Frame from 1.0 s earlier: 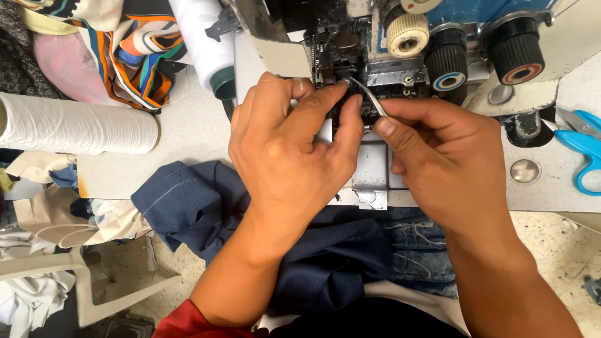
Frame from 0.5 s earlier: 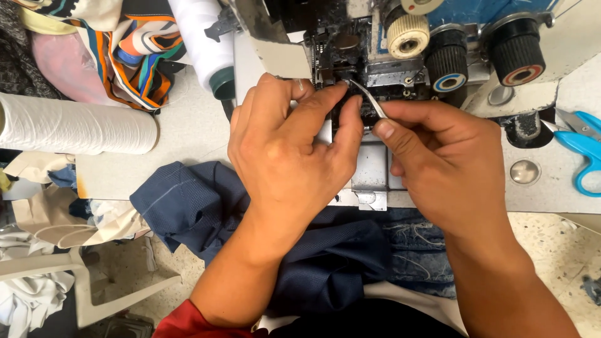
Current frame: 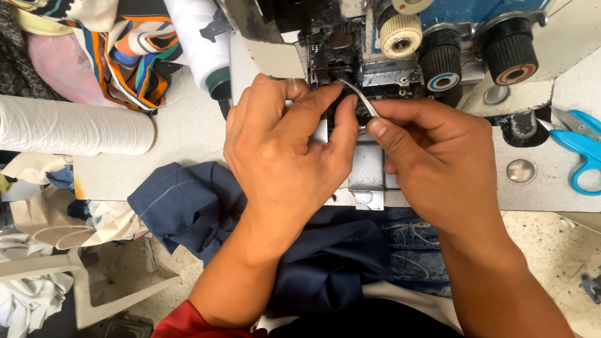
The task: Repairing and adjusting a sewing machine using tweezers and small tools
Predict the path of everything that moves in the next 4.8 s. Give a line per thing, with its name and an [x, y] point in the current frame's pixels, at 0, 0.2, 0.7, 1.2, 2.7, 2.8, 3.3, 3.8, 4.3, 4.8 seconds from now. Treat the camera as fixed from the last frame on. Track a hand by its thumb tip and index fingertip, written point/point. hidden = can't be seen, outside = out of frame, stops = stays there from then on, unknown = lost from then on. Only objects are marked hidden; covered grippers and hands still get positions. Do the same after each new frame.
curved metal tweezers: [368, 104] [369, 105] [370, 104] [371, 103] [365, 105] [362, 106] [365, 116] [363, 114] [367, 114] [360, 110]
left hand: [346, 91]/[337, 82] [345, 93]/[338, 83] [347, 93]/[338, 83] [347, 93]/[338, 82] [328, 111]/[315, 103] [326, 112]/[315, 102] [325, 114]/[315, 103] [324, 114]/[315, 104] [309, 113]/[305, 103] [290, 82]/[292, 84]
right hand: [373, 123]/[373, 107] [375, 124]/[376, 107] [375, 123]/[376, 107] [376, 122]/[376, 106] [360, 135]/[360, 102] [363, 134]/[361, 100] [365, 143]/[363, 104] [370, 138]/[366, 95] [383, 140]/[367, 114] [362, 115]/[341, 97]

